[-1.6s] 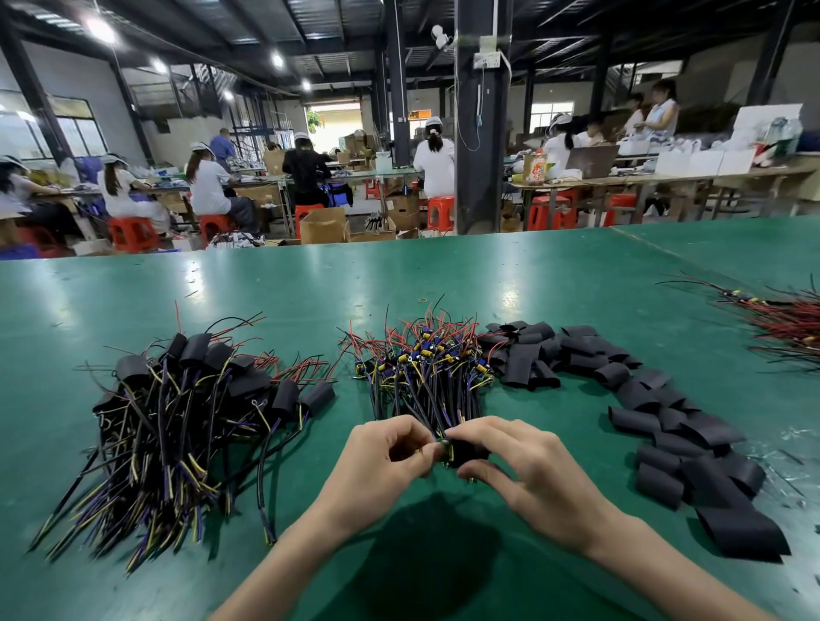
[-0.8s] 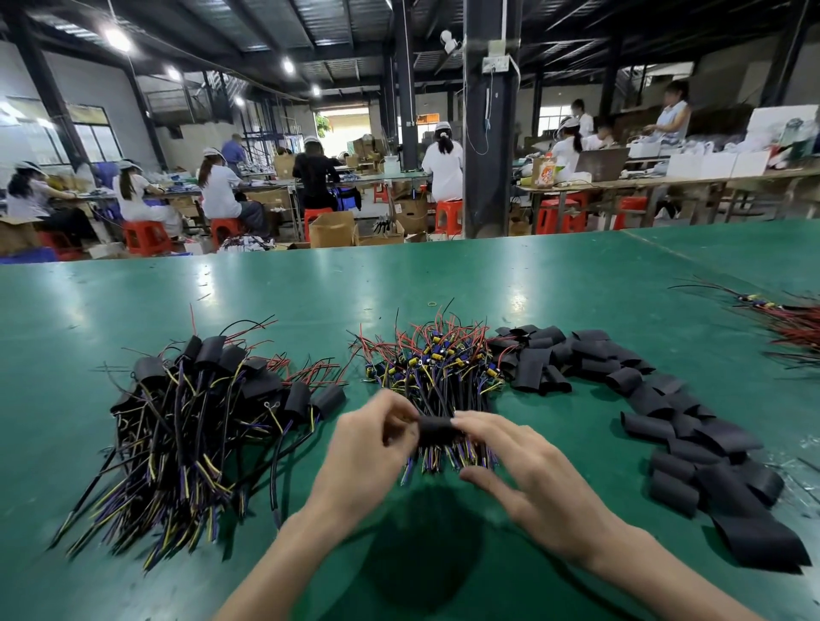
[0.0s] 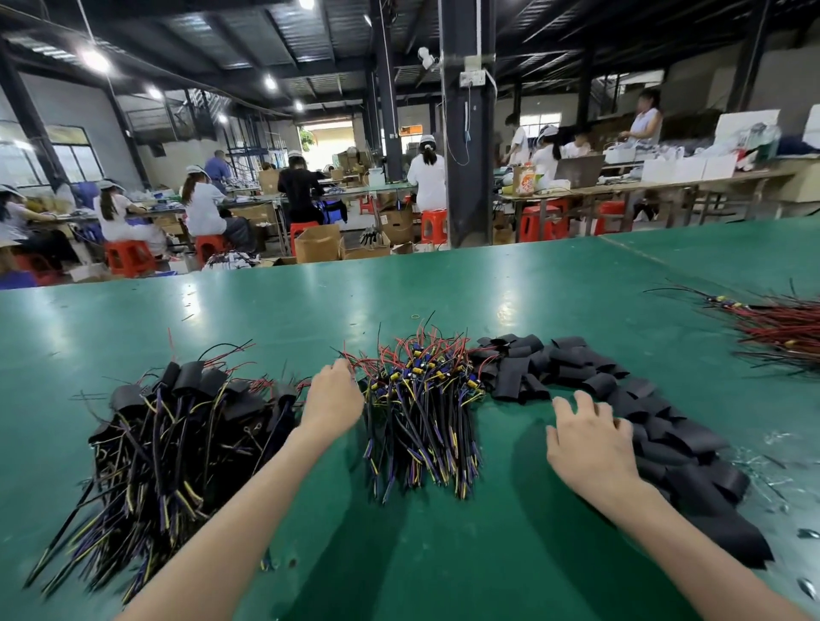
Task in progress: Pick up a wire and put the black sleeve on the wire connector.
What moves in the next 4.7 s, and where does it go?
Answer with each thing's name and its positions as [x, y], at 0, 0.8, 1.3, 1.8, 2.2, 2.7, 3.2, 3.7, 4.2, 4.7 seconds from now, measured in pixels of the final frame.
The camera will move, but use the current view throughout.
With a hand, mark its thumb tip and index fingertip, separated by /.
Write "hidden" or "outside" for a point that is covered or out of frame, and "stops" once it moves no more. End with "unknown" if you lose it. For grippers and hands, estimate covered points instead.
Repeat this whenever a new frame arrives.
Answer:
black wire with connector and red leads: [357, 380] [321, 355] [377, 443] [389, 445] [392, 444] [394, 446] [398, 446] [397, 444] stops
black sleeve: [637, 435] [567, 440] [527, 443] [489, 435] [500, 429] [499, 424] [481, 446] [487, 443] [476, 443] [470, 445]
left hand: [343, 382]/[342, 366] [328, 314]/[345, 296] [370, 446]/[381, 437] [393, 452]/[393, 446] [393, 453]/[394, 445] [391, 453]/[397, 444] [397, 451]/[412, 428] [399, 449]/[403, 442] [395, 451]/[399, 442] [392, 447]/[396, 441]
right hand: [550, 421]/[555, 399] [541, 419]/[558, 408] [534, 444]/[536, 416] [493, 448]/[482, 419] [504, 443]/[491, 414] [505, 442]/[492, 410] [480, 459]/[466, 427] [488, 456]/[473, 427] [492, 453]/[463, 421] [476, 459]/[460, 419]

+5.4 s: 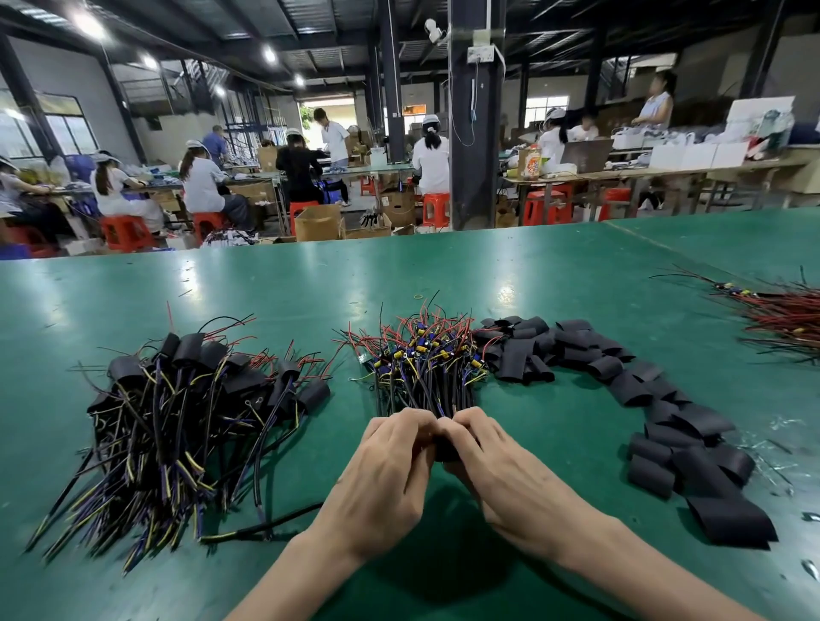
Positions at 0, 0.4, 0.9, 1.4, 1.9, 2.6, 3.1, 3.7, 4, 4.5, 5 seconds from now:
black wire with connector and red leads: [420, 448] [419, 454] [423, 443] [427, 421] [430, 431] [405, 416] [244, 388] [254, 384] hidden hidden hidden
black sleeve: [446, 448] [482, 410] [490, 405] [470, 427] [465, 432] [432, 415] [252, 365] [264, 368] stops
black wire with connector and red leads: hidden hidden hidden hidden hidden hidden hidden [425, 400] [415, 392] [374, 423] [334, 450]
left hand: [433, 449]/[442, 432] [381, 416]/[402, 398] [416, 438]/[420, 441] [423, 436]/[425, 425] [428, 442]/[431, 429] [400, 421]/[404, 417] [249, 415]/[252, 401] [273, 415]/[261, 394] [333, 393]/[332, 381] [393, 386]/[412, 389] [389, 418]/[394, 415]
right hand: [466, 463]/[430, 417] [476, 428]/[472, 389] [481, 421]/[475, 382] [463, 442]/[451, 399] [457, 447]/[447, 409] [449, 449]/[447, 385] [459, 446]/[454, 406] [425, 389]/[440, 398] [420, 391]/[441, 401] [394, 456]/[396, 469] [517, 388]/[500, 360]

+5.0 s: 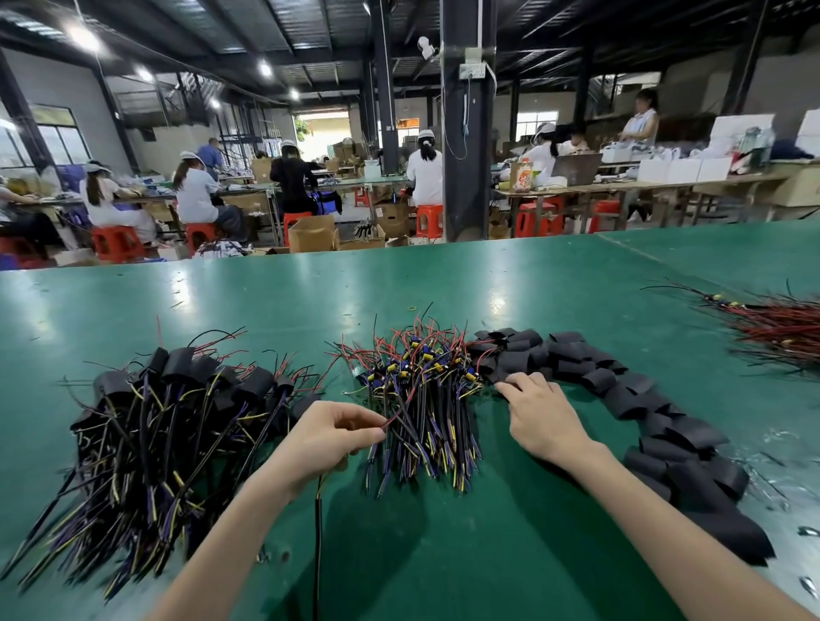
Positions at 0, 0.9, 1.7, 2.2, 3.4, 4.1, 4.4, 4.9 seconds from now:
black wire with connector and red leads: [327, 467] [321, 471] [319, 474] [318, 471] [381, 453] [392, 427] stops
black sleeve: [512, 366] [497, 416] [490, 395] [473, 391] [434, 418] [433, 418] [429, 425] [422, 435]
left hand: [383, 434]/[388, 431] [391, 431]/[390, 433] [395, 427]/[395, 429] [391, 423]/[392, 425] [407, 440]/[403, 414] [395, 424]/[400, 417] [398, 429]/[402, 420] [401, 436]/[388, 416]
right hand: [512, 402]/[495, 373] [496, 423]/[498, 404] [506, 406]/[482, 382] [495, 402]/[460, 379] [445, 426]/[427, 401] [435, 430]/[419, 399] [430, 437]/[414, 405] [429, 445]/[410, 411]

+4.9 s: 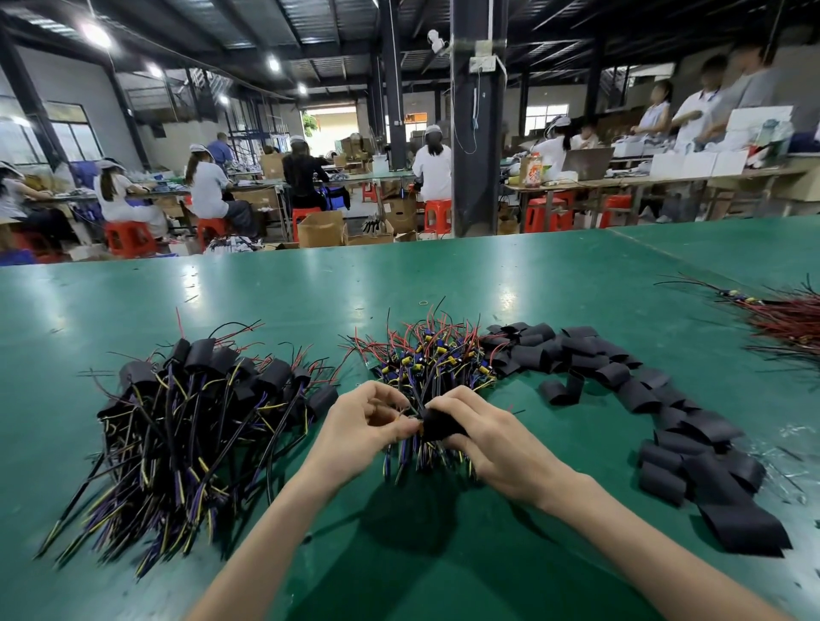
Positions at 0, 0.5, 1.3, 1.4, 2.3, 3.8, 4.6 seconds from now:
black wire with connector and red leads: [413, 420] [409, 422] [270, 420] [265, 421] hidden hidden hidden
black sleeve: [441, 424] [434, 425] [273, 367] [270, 367] hidden hidden hidden
left hand: [418, 426]/[405, 407] [413, 424]/[415, 412] [282, 404]/[264, 380] [276, 409]/[258, 375] [317, 403]/[296, 363] [339, 397]/[325, 361] [420, 422]/[425, 394]
right hand: [445, 436]/[427, 402] [436, 435]/[421, 401] [474, 400]/[474, 376] [464, 414]/[463, 392] [492, 429]/[501, 416] [494, 403]/[472, 366] [448, 405]/[439, 365]

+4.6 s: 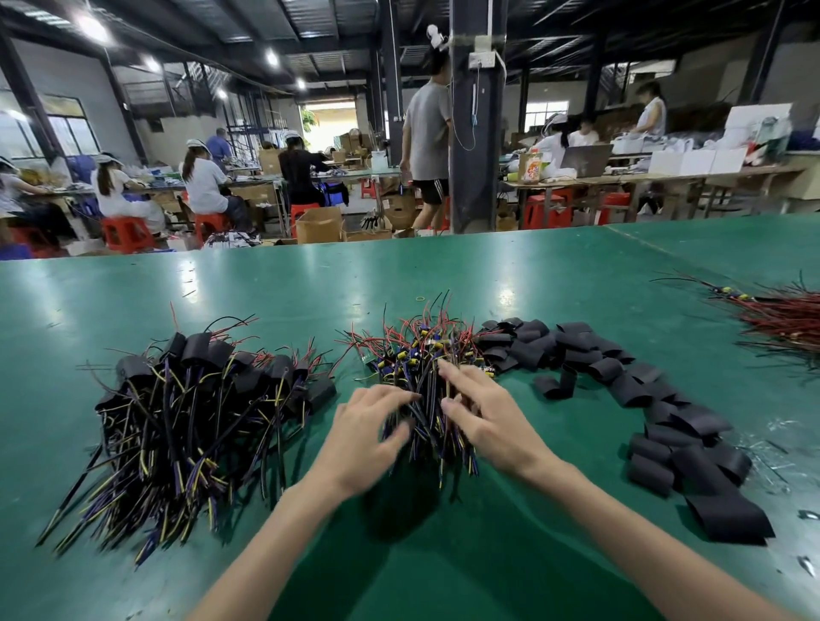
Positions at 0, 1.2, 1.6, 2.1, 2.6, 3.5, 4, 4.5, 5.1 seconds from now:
black wire with connector and red leads: [416, 407] [325, 422] [281, 394] [401, 391] [430, 411] [417, 406] [429, 430] [453, 416] [447, 408]
black sleeve: [568, 382] hidden hidden [581, 396] [526, 377] [512, 389] [486, 424] [490, 410] [504, 405]
left hand: [414, 414]/[419, 387] [305, 349]/[328, 346] [246, 318]/[268, 305] [407, 375]/[419, 350] [431, 425]/[452, 402] [412, 413]/[437, 390] [462, 433]/[464, 420] [487, 462]/[477, 392] [455, 425]/[457, 396]
right hand: [442, 398]/[434, 359] [519, 376]/[509, 356] [570, 400]/[551, 361] [581, 399]/[594, 401] [526, 394]/[515, 370] [514, 403]/[494, 381] [489, 434]/[470, 408] [500, 422]/[473, 402] [502, 414]/[483, 395]

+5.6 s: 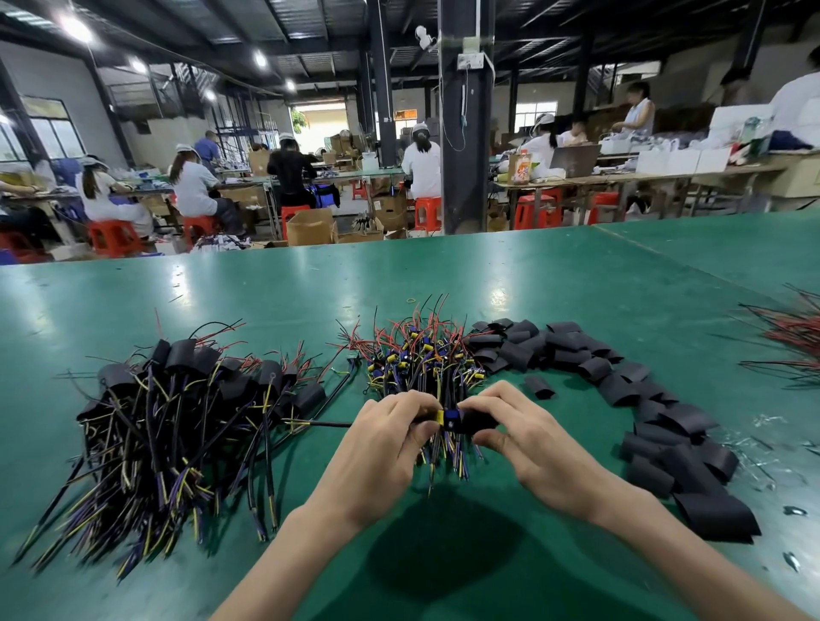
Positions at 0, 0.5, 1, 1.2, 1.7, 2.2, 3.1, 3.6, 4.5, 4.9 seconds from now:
black wire with connector and red leads: [438, 419] [439, 434] [337, 366] [228, 371] hidden hidden hidden hidden hidden hidden
black sleeve: [477, 420] [461, 438] [365, 348] [242, 332] [256, 368] stops
black wire with connector and red leads: [345, 378] [345, 378] [345, 378] [345, 378] [348, 366] [347, 364] [364, 410] [365, 412] [358, 396] [360, 395]
black sleeve: [539, 387] [539, 387] [539, 387] [539, 387] [539, 387] [539, 387] [543, 385] [536, 405] [499, 405] [504, 404]
left hand: [434, 421]/[441, 410] [443, 436]/[452, 415] [345, 364]/[344, 357] [226, 384]/[231, 353] [339, 370]/[343, 360] [345, 347]/[335, 342] [358, 404]/[367, 400] [349, 405]/[374, 400] [344, 389]/[367, 381] [345, 390]/[365, 382]
right hand: [473, 430]/[455, 406] [460, 444]/[440, 423] [455, 427]/[464, 363] [456, 443]/[463, 381] [510, 412]/[516, 381] [514, 406]/[523, 379] [530, 390]/[533, 380] [518, 411]/[514, 390] [485, 423]/[480, 393] [489, 422]/[485, 397]

